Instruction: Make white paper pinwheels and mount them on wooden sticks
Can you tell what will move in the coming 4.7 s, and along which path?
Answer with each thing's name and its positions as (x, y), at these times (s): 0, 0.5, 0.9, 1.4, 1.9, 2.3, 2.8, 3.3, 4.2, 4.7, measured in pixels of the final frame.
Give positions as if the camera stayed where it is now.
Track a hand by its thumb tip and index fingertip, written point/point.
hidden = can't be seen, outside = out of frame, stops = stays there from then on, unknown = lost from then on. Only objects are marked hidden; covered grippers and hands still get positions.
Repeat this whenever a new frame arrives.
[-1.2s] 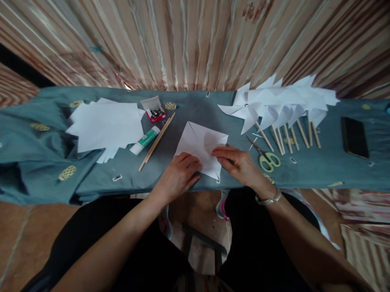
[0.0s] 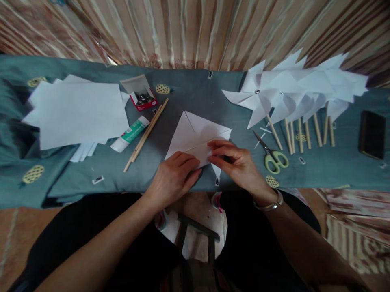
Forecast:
white slit paper square (pinwheel head): (198, 145) (197, 143) (198, 142) (197, 143) (198, 143) (197, 143) (196, 147) (192, 147) (190, 148) (189, 148)
left hand: (200, 170)/(201, 167) (198, 166)/(202, 164) (198, 163)/(200, 162) (198, 163)/(200, 162) (199, 166)/(200, 166) (198, 167)/(198, 166) (178, 160)/(185, 158) (200, 179)/(198, 172) (196, 177)/(195, 179) (194, 181)/(193, 180)
right hand: (209, 158)/(209, 159) (205, 153)/(203, 156) (205, 152)/(205, 155) (210, 154)/(198, 150) (202, 156)/(192, 148) (225, 146)/(215, 125) (226, 148)/(224, 137) (221, 157)/(219, 148) (207, 158)/(207, 157) (201, 154)/(198, 156)

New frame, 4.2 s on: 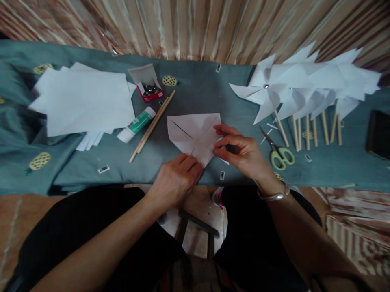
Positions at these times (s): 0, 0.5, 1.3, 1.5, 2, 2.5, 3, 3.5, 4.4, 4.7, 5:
white slit paper square (pinwheel head): (196, 140) (195, 141) (195, 140) (194, 140) (194, 141) (195, 141) (194, 140) (197, 138) (188, 133) (185, 133) (195, 134)
left hand: (201, 170)/(200, 172) (199, 174)/(197, 173) (199, 173)/(197, 173) (199, 173)/(198, 173) (197, 173)/(197, 173) (198, 173)/(197, 171) (196, 174)/(197, 172) (203, 171)/(209, 161) (205, 170)/(205, 165) (199, 165)/(203, 161) (203, 167)/(207, 160)
right hand: (213, 151)/(213, 150) (207, 147)/(204, 149) (205, 148)/(200, 148) (206, 149)/(195, 149) (206, 153)/(191, 148) (211, 157)/(196, 155) (211, 155)/(194, 150) (227, 137)/(218, 130) (222, 132)/(220, 111) (212, 123)/(212, 103) (225, 137)/(227, 118)

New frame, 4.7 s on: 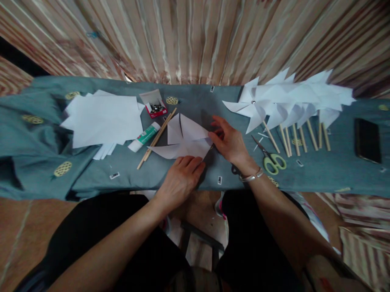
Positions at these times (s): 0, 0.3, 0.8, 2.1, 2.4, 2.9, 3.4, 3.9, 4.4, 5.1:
white slit paper square (pinwheel head): (186, 143) (195, 144) (209, 148) (202, 146) (201, 145) (205, 149) (206, 149) (207, 149) stops
left hand: (199, 171)/(203, 167) (202, 173)/(205, 166) (209, 173)/(208, 173) (202, 169)/(203, 166) (202, 170)/(204, 165) (204, 172)/(204, 170) (208, 177)/(208, 176) (209, 176)/(207, 175) (207, 172)/(208, 174) (207, 171)/(206, 173)
right hand: (209, 134)/(209, 117) (221, 145)/(222, 130) (238, 157)/(235, 145) (210, 152)/(200, 150) (207, 152)/(199, 151) (219, 148)/(213, 147) (213, 153)/(208, 154) (222, 149)/(221, 148) (236, 148)/(234, 153) (232, 152)/(229, 151)

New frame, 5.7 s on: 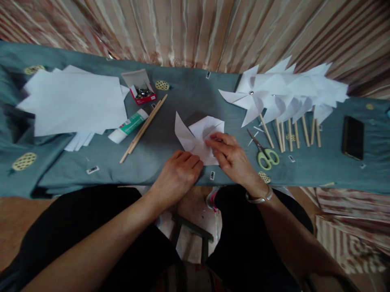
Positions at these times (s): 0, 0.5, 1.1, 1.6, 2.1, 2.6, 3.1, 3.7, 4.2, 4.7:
left hand: (198, 167)/(198, 169) (198, 166)/(197, 168) (198, 167)/(197, 169) (198, 169)/(197, 172) (198, 169)/(202, 164) (198, 170)/(201, 166) (199, 170)/(200, 168) (199, 172)/(198, 171) (197, 169)/(200, 167) (187, 159)/(192, 155)
right hand: (216, 150)/(201, 144) (226, 150)/(214, 145) (212, 156)/(213, 153) (207, 149)/(206, 150) (205, 148)/(204, 150) (204, 147)/(204, 149) (203, 147)/(203, 147) (204, 152)/(191, 145) (217, 145)/(208, 134) (228, 140)/(227, 127)

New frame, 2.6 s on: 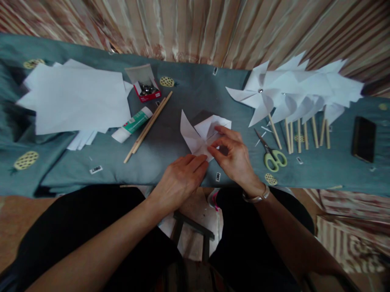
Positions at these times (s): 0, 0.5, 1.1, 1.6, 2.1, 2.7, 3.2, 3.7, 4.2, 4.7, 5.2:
white slit paper square (pinwheel head): (204, 140) (204, 140) (203, 140) (205, 140) (209, 139) (204, 143) (207, 145) (208, 147) (204, 145) stops
left hand: (203, 172)/(206, 167) (205, 171)/(205, 169) (204, 173)/(203, 171) (202, 170)/(205, 168) (192, 160)/(198, 156) (207, 172)/(207, 169) (203, 171)/(204, 173) (203, 177)/(205, 177) (204, 179)/(205, 178) stops
right hand: (210, 147)/(210, 150) (209, 148)/(208, 147) (210, 153)/(196, 145) (224, 146)/(215, 134) (235, 141)/(234, 126) (234, 146)/(234, 132) (238, 161)/(234, 149) (227, 154)/(222, 153) (211, 149)/(210, 150) (211, 147)/(206, 145) (208, 146)/(200, 140)

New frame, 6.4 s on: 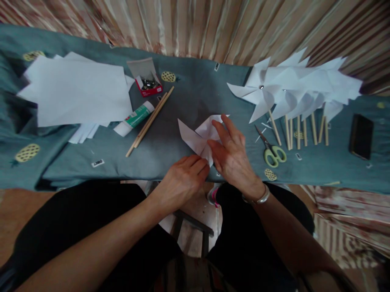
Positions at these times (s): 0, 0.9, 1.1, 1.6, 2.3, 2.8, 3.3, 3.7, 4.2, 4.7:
left hand: (205, 174)/(206, 172) (183, 151)/(186, 149) (192, 153)/(198, 147) (204, 145)/(209, 145) (210, 146)/(207, 148) (206, 146)/(210, 146) (183, 150)/(180, 138) (201, 142)/(203, 143) (214, 141)/(210, 135) (217, 138)/(210, 130)
right hand: (213, 147)/(203, 146) (208, 151)/(197, 144) (212, 151)/(200, 143) (216, 149)/(204, 143) (216, 154)/(205, 140) (215, 152)/(204, 146) (217, 154)/(204, 146) (220, 152)/(207, 145) (221, 159)/(210, 140) (222, 157)/(211, 136)

